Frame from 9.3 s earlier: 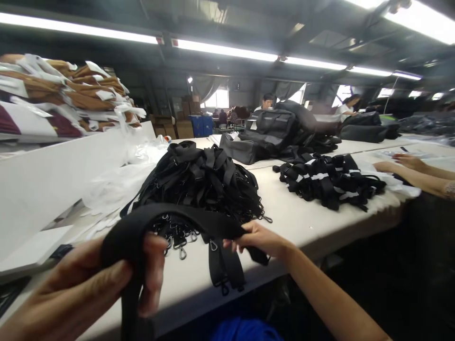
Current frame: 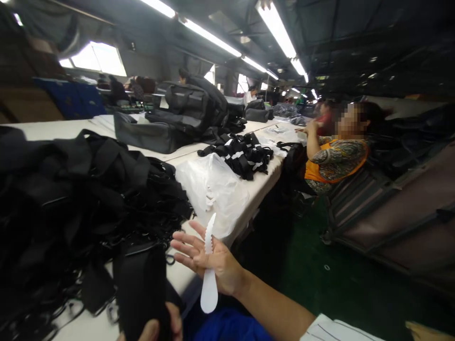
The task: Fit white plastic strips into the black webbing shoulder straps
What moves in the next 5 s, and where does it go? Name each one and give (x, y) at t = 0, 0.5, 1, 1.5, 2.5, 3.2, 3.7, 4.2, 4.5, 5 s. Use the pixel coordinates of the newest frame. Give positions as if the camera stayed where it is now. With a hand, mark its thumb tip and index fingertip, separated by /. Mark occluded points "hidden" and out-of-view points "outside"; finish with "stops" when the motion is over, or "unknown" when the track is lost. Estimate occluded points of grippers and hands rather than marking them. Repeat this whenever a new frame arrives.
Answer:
white serrated plastic strip: (209, 265) (177, 292) (178, 301) outside outside outside outside outside outside outside
right hand: (197, 264)/(191, 226) (174, 261)/(145, 277) (130, 331)/(130, 325) outside outside outside outside outside outside outside

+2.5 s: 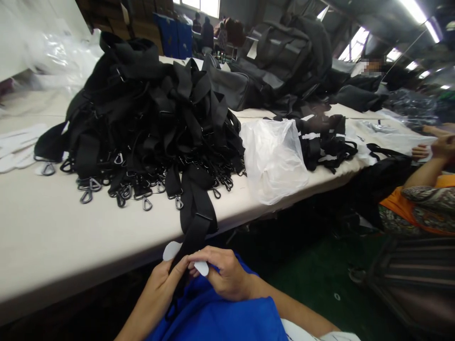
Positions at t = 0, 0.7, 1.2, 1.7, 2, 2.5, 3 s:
black webbing shoulder strap: (186, 260) (203, 285) (194, 298) (191, 303) (192, 304) (195, 301) (196, 302)
white serrated plastic strip: (188, 259) (199, 273) (200, 277) (197, 281) (200, 282) stops
left hand: (191, 258)/(189, 276) (204, 278)/(205, 267) (193, 272)/(193, 268) (188, 264)/(187, 269) (196, 270)/(194, 273) (194, 272)/(193, 280) (197, 275)/(196, 275)
right hand: (202, 266)/(186, 259) (194, 274)/(201, 273) (199, 276)/(203, 277) (197, 281)/(200, 282) stops

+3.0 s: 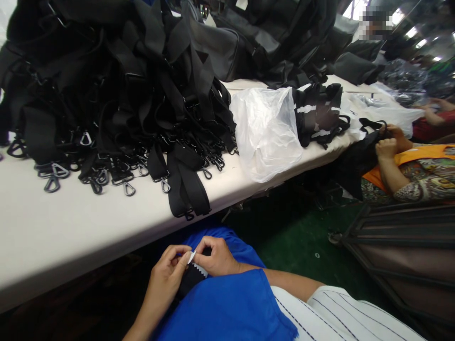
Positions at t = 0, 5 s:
black webbing shoulder strap: (192, 278) (263, 123)
white serrated plastic strip: (195, 262) (264, 119)

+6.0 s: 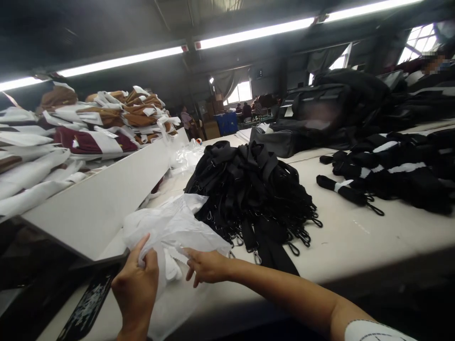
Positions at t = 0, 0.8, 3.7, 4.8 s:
translucent plastic bag of white strips: (171, 251) (173, 238) stops
black webbing shoulder strap: (277, 259) (289, 267) (348, 290) (345, 269)
white serrated plastic strip: (179, 254) (306, 260) (454, 226) hidden
left hand: (150, 245)/(145, 235) (266, 238)/(254, 225) unknown
right hand: (186, 264)/(177, 251) (311, 269)/(293, 265) (427, 235)/(404, 223) (451, 183)/outside

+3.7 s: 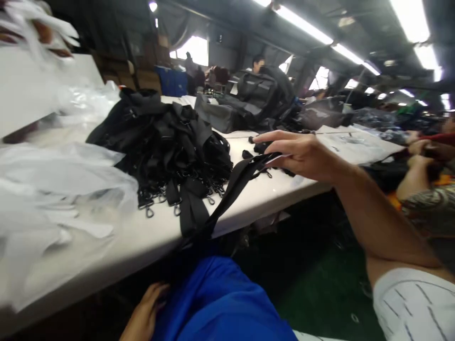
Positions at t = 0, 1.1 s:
black webbing shoulder strap: (224, 204) (238, 198)
right hand: (267, 165)/(261, 160) (287, 141)/(296, 131)

